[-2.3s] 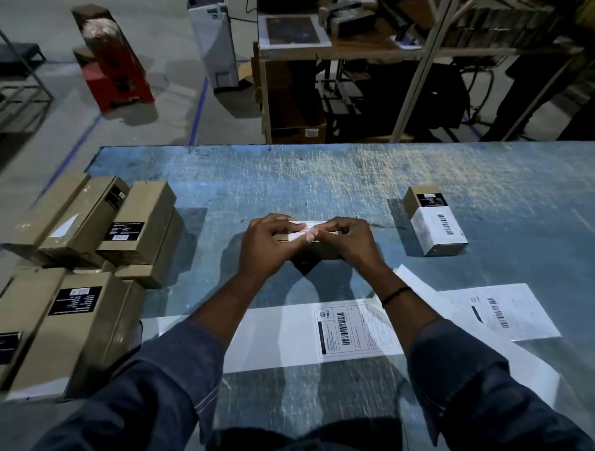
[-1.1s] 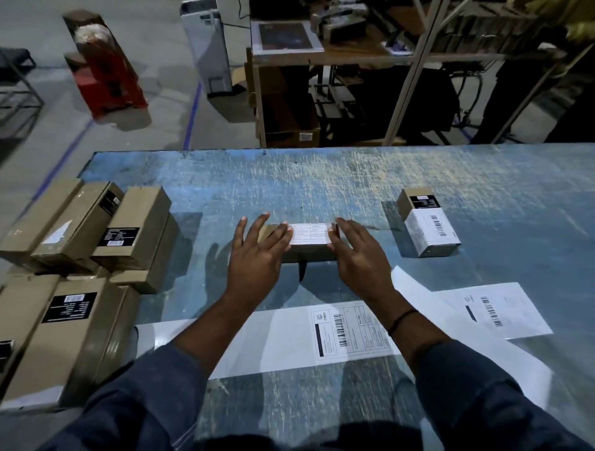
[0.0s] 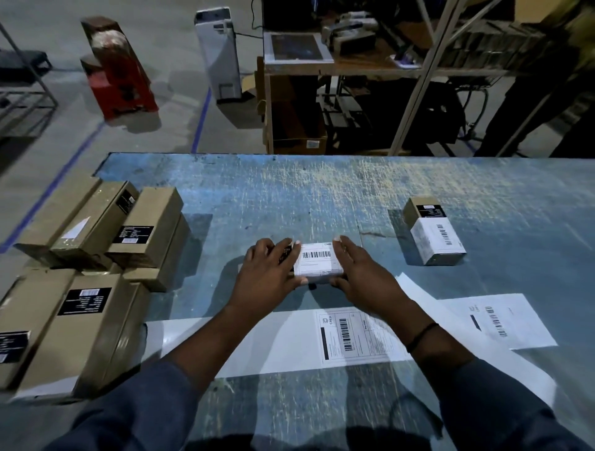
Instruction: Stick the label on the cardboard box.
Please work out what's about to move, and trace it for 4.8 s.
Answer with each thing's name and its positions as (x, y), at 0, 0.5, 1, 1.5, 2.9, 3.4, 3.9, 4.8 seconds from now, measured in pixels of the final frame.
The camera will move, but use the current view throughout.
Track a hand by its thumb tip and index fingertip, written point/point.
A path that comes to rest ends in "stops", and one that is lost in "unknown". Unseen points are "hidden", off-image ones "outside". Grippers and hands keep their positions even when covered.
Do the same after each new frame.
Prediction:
small cardboard box with white shipping label: (307, 262) (308, 263) (310, 262) (312, 263) (398, 228) (407, 221) (424, 219) hidden
small cardboard box with white shipping label: (433, 231) (433, 231) (433, 231) (433, 231) (442, 223) (446, 222) (469, 224) hidden
cardboard box with black sticker and white corner: (74, 335) (74, 335) (74, 335) (74, 335) (74, 335) (74, 335) (74, 335) (17, 357)
left hand: (303, 277)/(293, 244) (303, 269)/(291, 254) (298, 273)/(295, 240) (300, 273)/(305, 245) (309, 255)/(312, 256) (329, 256)/(333, 260) (361, 260)/(362, 263) (81, 382)/(17, 356)
right hand: (332, 280)/(338, 239) (332, 269)/(341, 251) (336, 275)/(333, 240) (345, 273)/(339, 242) (397, 252)/(419, 241) (399, 245)/(423, 238) (411, 247)/(438, 240) (83, 321)/(84, 279)

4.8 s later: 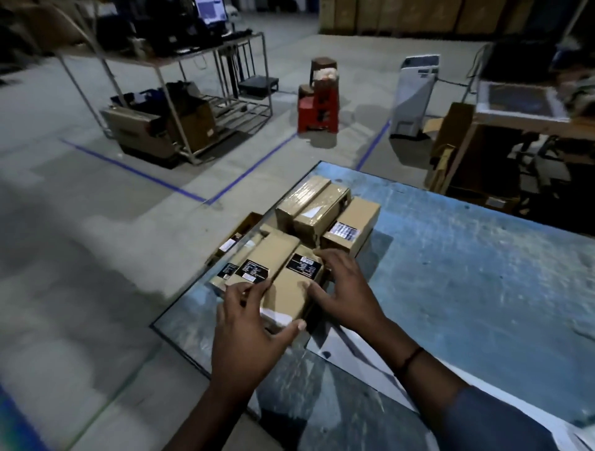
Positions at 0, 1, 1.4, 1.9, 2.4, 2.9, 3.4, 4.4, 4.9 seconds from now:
cardboard box with black sticker and white corner: (292, 286) (462, 331) (476, 334) (475, 309) (471, 297) stops
white barcode shipping label: (531, 446) (531, 446) (531, 446) (531, 446) (531, 446) (506, 429) (519, 429) (507, 434) (501, 437)
long white label backing strip: (358, 358) (358, 358) (358, 358) (358, 358) (358, 358) (451, 395) (468, 416) (463, 416) (445, 421)
left hand: (301, 324)/(271, 283) (478, 384)/(427, 304) (485, 302)/(488, 283) (443, 297)/(444, 275) (443, 294)/(442, 276) (478, 387)/(481, 362) (491, 388)/(489, 387) (476, 386)/(492, 388) (471, 428)/(506, 392)
right hand: (307, 281)/(315, 251) (467, 333)/(481, 305) (434, 346)/(491, 331) (494, 346)/(500, 317) (514, 331)/(499, 299) (513, 418)/(515, 396) (502, 420)/(521, 405) (484, 419)/(511, 423) (473, 425)/(498, 417)

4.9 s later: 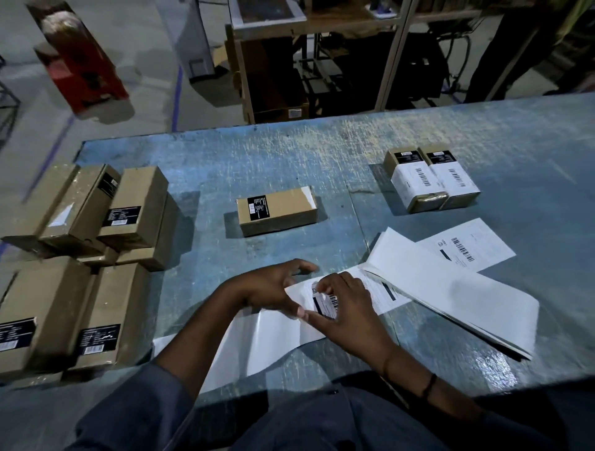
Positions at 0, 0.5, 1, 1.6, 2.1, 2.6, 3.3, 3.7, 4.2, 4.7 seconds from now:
white barcode shipping label: (330, 301) (332, 303) (334, 308) (332, 308) (333, 307) (342, 285) (398, 259) (395, 243) (331, 239) (314, 255)
long white label backing strip: (274, 330) (278, 323) (279, 320) (279, 320) (281, 321) (279, 306) (293, 289) (273, 260) stops
left hand: (303, 315)/(318, 270) (302, 290)/(301, 286) (307, 286)/(308, 284) (307, 288)/(310, 287) (308, 284)/(314, 284) (284, 280)/(287, 282) (274, 271)/(278, 268) (341, 293)/(326, 227) (320, 257)/(317, 249) (298, 256)/(306, 256)
right hand: (302, 312)/(317, 293) (309, 301)/(321, 298) (307, 298)/(318, 292) (306, 292)/(320, 296) (315, 288)/(326, 297) (344, 272)/(355, 285) (424, 237)/(420, 238) (406, 227)/(381, 210) (354, 215)/(341, 233) (338, 255)/(340, 234)

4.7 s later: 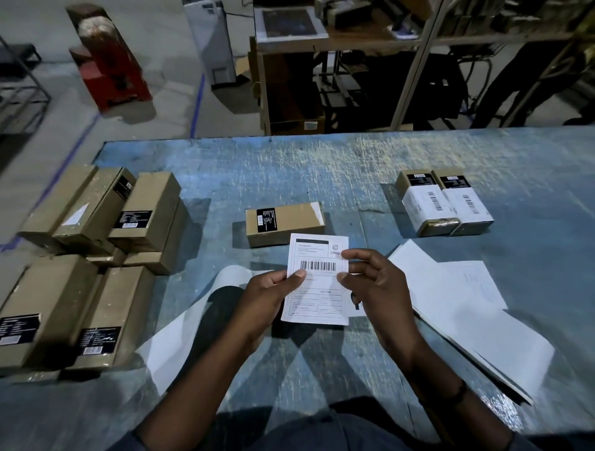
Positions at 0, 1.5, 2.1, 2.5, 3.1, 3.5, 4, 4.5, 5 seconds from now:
white barcode shipping label: (317, 279) (299, 211) (298, 214) (298, 221) (299, 221) (298, 226) (299, 225) (300, 224) (300, 215)
left hand: (302, 274)/(310, 274) (267, 217)/(265, 214) (270, 211)/(265, 217) (276, 214)/(266, 216) (276, 214)/(268, 216) (272, 214)/(288, 200) (276, 212)/(285, 203) (273, 211)/(270, 206) (271, 232)/(279, 207)
right hand: (342, 276)/(346, 255) (310, 208)/(317, 204) (311, 208)/(317, 203) (312, 207)/(318, 203) (312, 210)/(324, 215) (316, 212)/(297, 204) (310, 208)/(300, 206) (316, 209)/(318, 204) (317, 230)/(310, 203)

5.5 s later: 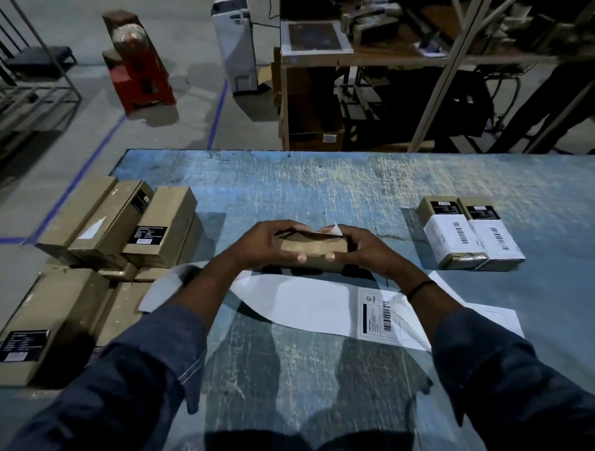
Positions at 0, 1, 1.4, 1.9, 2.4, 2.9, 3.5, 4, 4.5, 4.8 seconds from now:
white barcode shipping label: (318, 232) (315, 243) (317, 243) (316, 243) (319, 243) (316, 244) (321, 240) (321, 244) stops
left hand: (305, 258)/(309, 232) (307, 236)/(307, 240) (313, 246)/(302, 241) (293, 238)/(302, 240) (293, 243)/(300, 226) (290, 253)/(297, 233) (291, 254)/(294, 243) (296, 254)/(297, 233) (292, 256)/(294, 239) (294, 251)/(287, 247)
right hand: (328, 255)/(322, 233) (317, 232)/(328, 249) (321, 243)/(325, 242) (314, 239)/(324, 241) (318, 257)/(328, 230) (329, 257)/(342, 235) (324, 275)/(308, 245) (357, 271)/(370, 243) (342, 262)/(344, 241) (341, 240)/(350, 229)

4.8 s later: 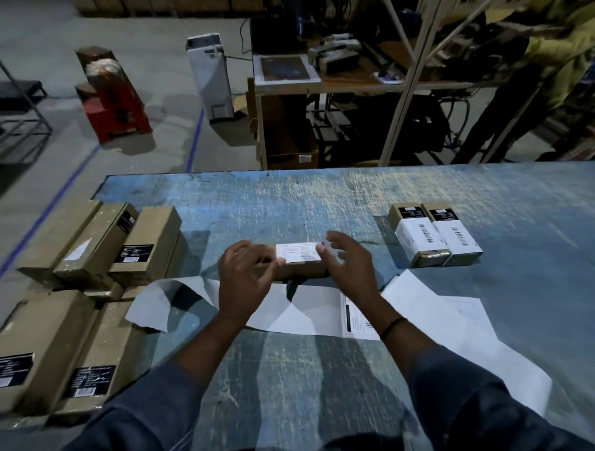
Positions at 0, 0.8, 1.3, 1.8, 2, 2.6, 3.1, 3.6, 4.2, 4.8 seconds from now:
cardboard box with black sticker and white corner: (293, 259) (297, 264) (316, 261) (419, 220) (457, 215) stops
white barcode shipping label: (298, 252) (300, 258) (315, 252) (417, 211) (453, 206) stops
left hand: (277, 258)/(271, 255) (303, 281)/(270, 268) (301, 276)/(311, 281) (395, 240)/(394, 241) (429, 234)/(428, 236) (433, 236)/(433, 238) (399, 239)/(393, 236) (200, 309)/(197, 299) (115, 364)/(115, 351) (116, 394)/(67, 358)
right hand: (320, 245)/(328, 235) (325, 276)/(333, 259) (300, 286)/(320, 257) (418, 236)/(432, 219) (456, 233)/(470, 214) (457, 229)/(466, 209) (407, 233)/(419, 214) (226, 293)/(229, 277) (141, 342)/(141, 325) (104, 355)/(120, 306)

